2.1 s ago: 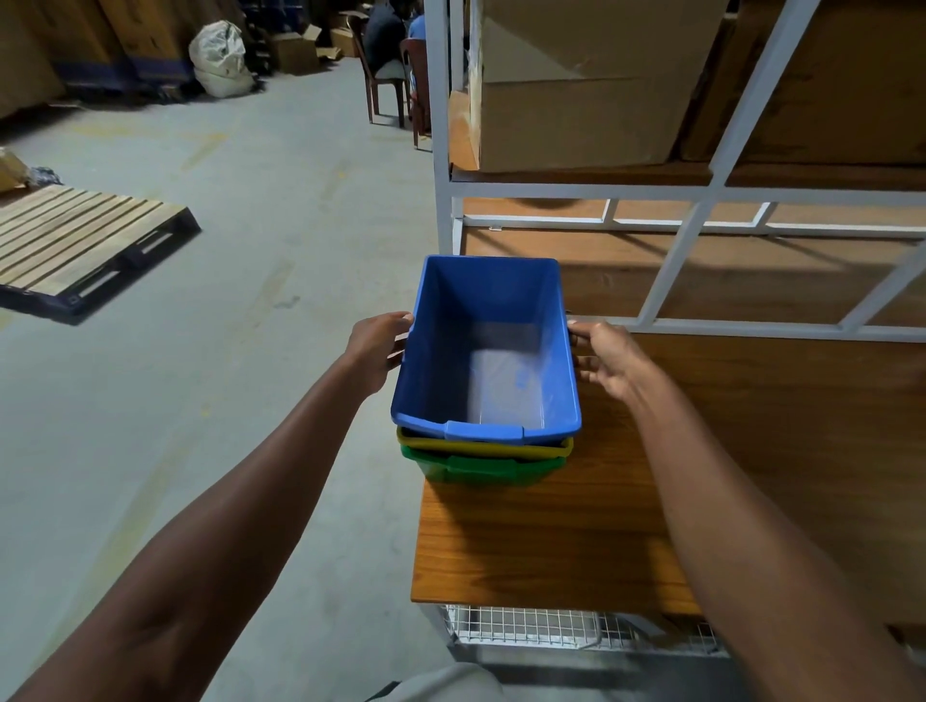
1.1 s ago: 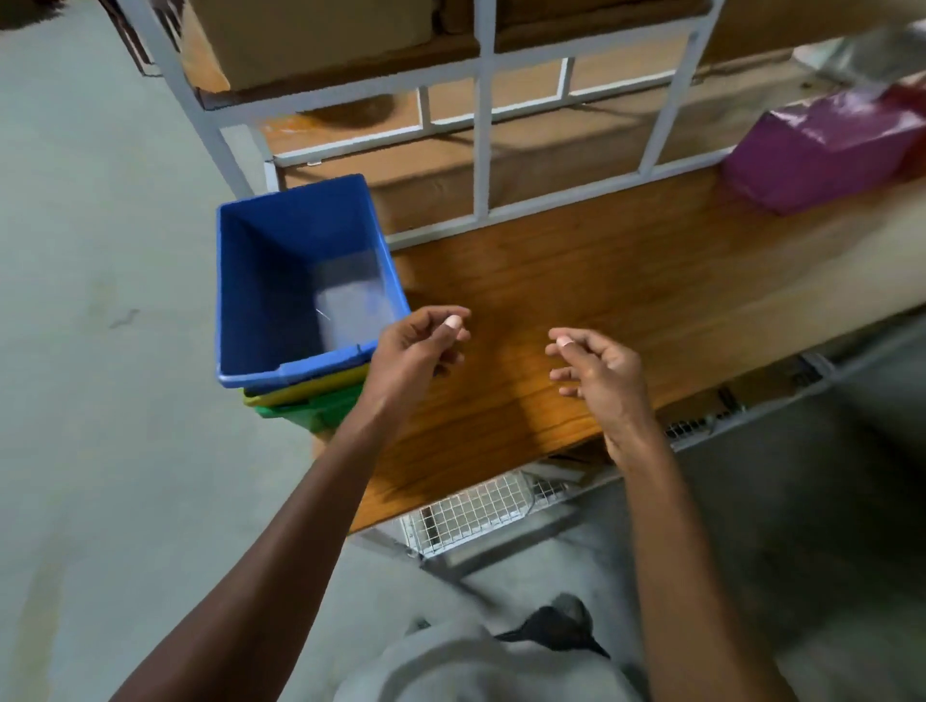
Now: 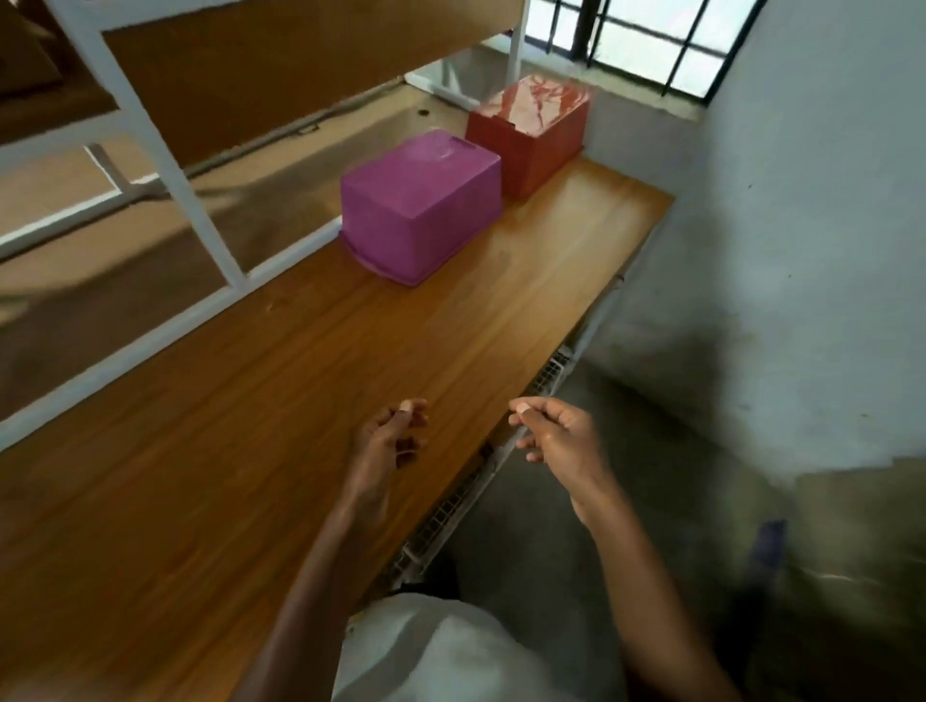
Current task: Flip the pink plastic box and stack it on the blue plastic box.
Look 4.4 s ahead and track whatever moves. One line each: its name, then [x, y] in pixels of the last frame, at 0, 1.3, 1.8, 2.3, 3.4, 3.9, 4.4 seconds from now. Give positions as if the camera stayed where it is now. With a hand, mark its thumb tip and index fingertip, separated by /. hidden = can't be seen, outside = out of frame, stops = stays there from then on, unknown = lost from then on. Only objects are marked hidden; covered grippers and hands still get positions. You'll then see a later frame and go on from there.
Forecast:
pink plastic box: [421, 203] [435, 195] [458, 171] [493, 200] [469, 222] [480, 242] [489, 249]
left hand: [403, 408]/[428, 410] [433, 251]/[410, 251] [463, 210]/[403, 204] [432, 190]/[429, 177] [464, 249]/[437, 265] [441, 259]/[413, 255] [438, 259]/[423, 256]
right hand: [523, 407]/[510, 404] [497, 209]/[492, 193] [512, 158]/[510, 141] [521, 120]/[521, 113] [535, 225]/[532, 233] [520, 197]/[515, 200] [526, 202]/[515, 206]

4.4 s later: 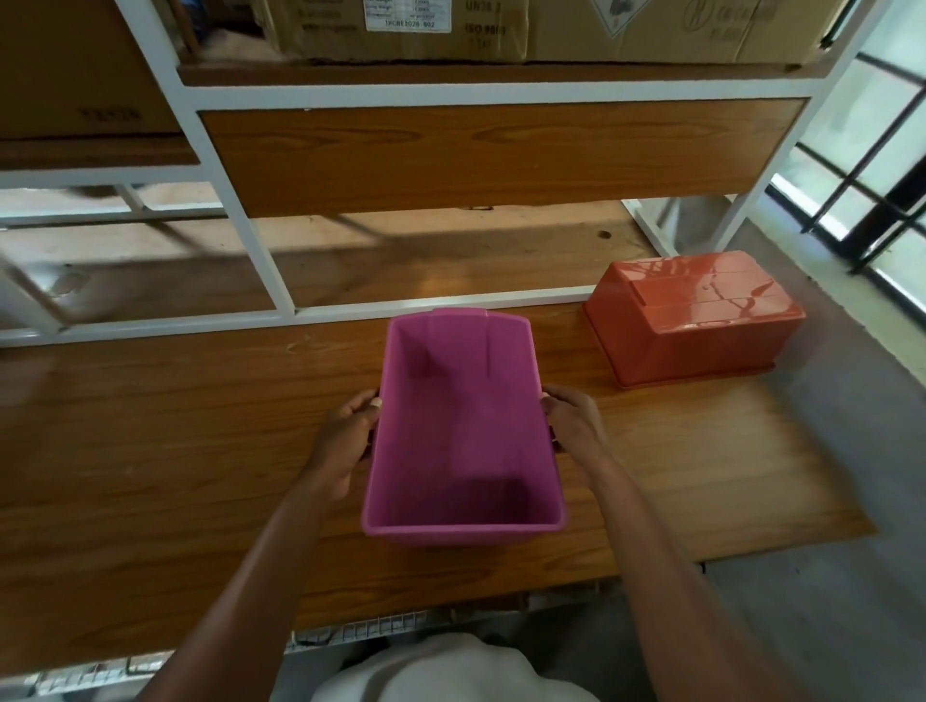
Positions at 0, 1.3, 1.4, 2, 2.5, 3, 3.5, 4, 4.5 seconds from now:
pink plastic box: [463, 426] outside outside outside outside outside outside outside outside
left hand: [380, 404]/[383, 389] outside outside outside outside outside outside outside outside
right hand: [545, 402]/[525, 399] outside outside outside outside outside outside outside outside

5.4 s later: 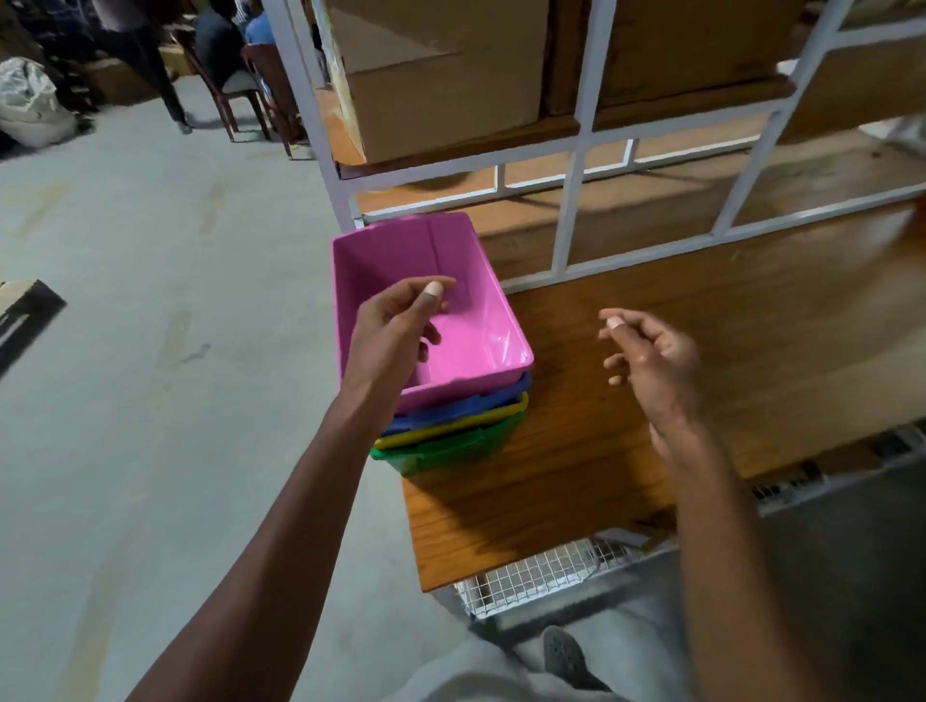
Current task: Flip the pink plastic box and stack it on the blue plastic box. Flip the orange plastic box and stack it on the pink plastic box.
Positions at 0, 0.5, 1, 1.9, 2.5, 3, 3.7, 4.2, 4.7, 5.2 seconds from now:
left hand: [428, 289]/[450, 283] [723, 413]/[749, 424] [916, 448]/outside outside outside outside outside outside outside outside
right hand: [619, 318]/[605, 310] [846, 507]/[832, 501] outside outside outside outside outside outside outside outside

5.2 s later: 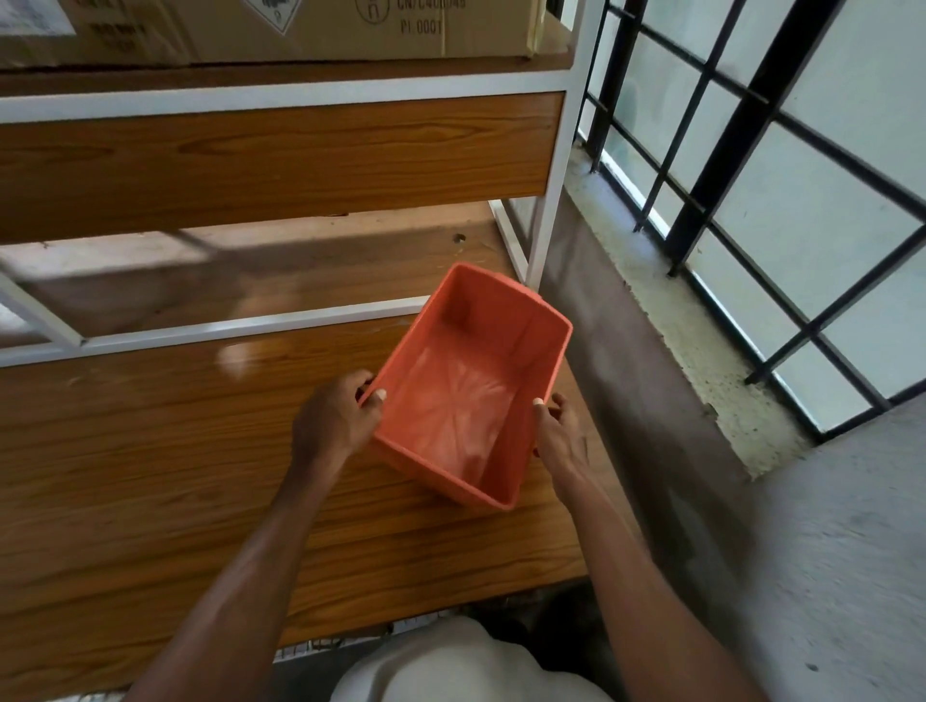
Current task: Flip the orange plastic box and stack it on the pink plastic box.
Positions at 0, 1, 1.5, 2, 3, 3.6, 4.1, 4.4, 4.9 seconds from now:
orange plastic box: [469, 385] [471, 405] [421, 415] [242, 529] outside outside outside outside outside
left hand: [380, 386]/[376, 381] [392, 365]/[415, 372] [324, 404]/[333, 389] [78, 633]/[79, 598] outside outside outside outside outside
right hand: [537, 393]/[543, 392] [549, 383]/[534, 384] [494, 375]/[473, 370] [282, 436]/[270, 433] outside outside outside outside outside

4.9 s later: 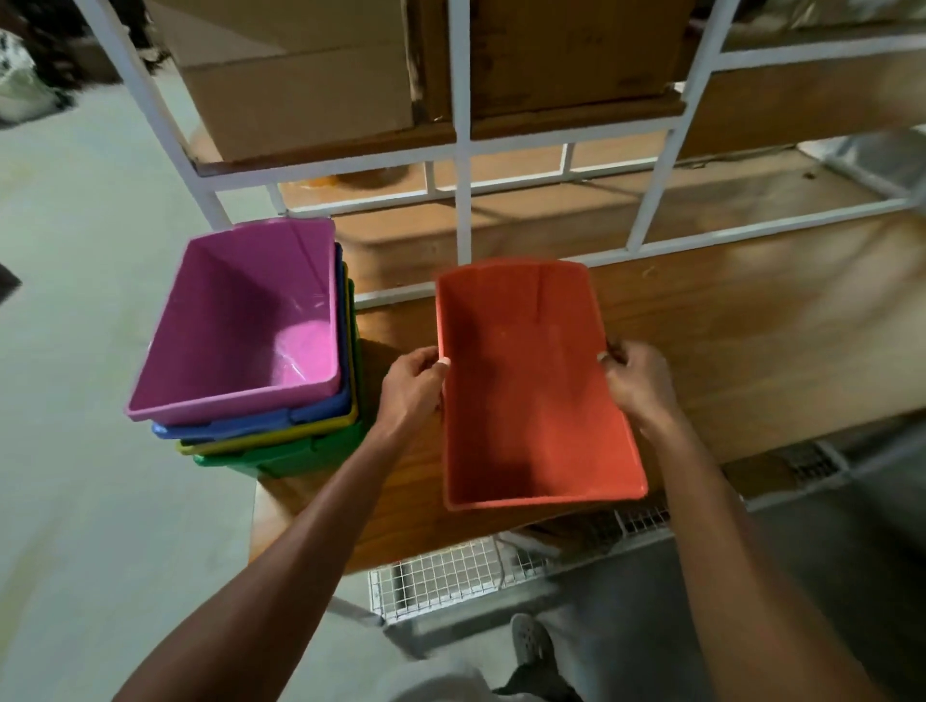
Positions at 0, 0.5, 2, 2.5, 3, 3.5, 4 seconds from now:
orange plastic box: [532, 384] [560, 425] [509, 388] [440, 280] [208, 268] [203, 264] [222, 281]
left hand: [447, 357]/[441, 344] [552, 338]/[569, 296] [421, 354]/[436, 347] [281, 224]/[320, 238] [26, 238]/[76, 221] [46, 239]/[95, 227] [88, 273]/[131, 262]
right hand: [599, 355]/[599, 351] [612, 340]/[602, 325] [615, 340]/[596, 331] [560, 204]/[538, 226] [321, 171]/[292, 198] [286, 171]/[264, 199] [276, 188]/[277, 215]

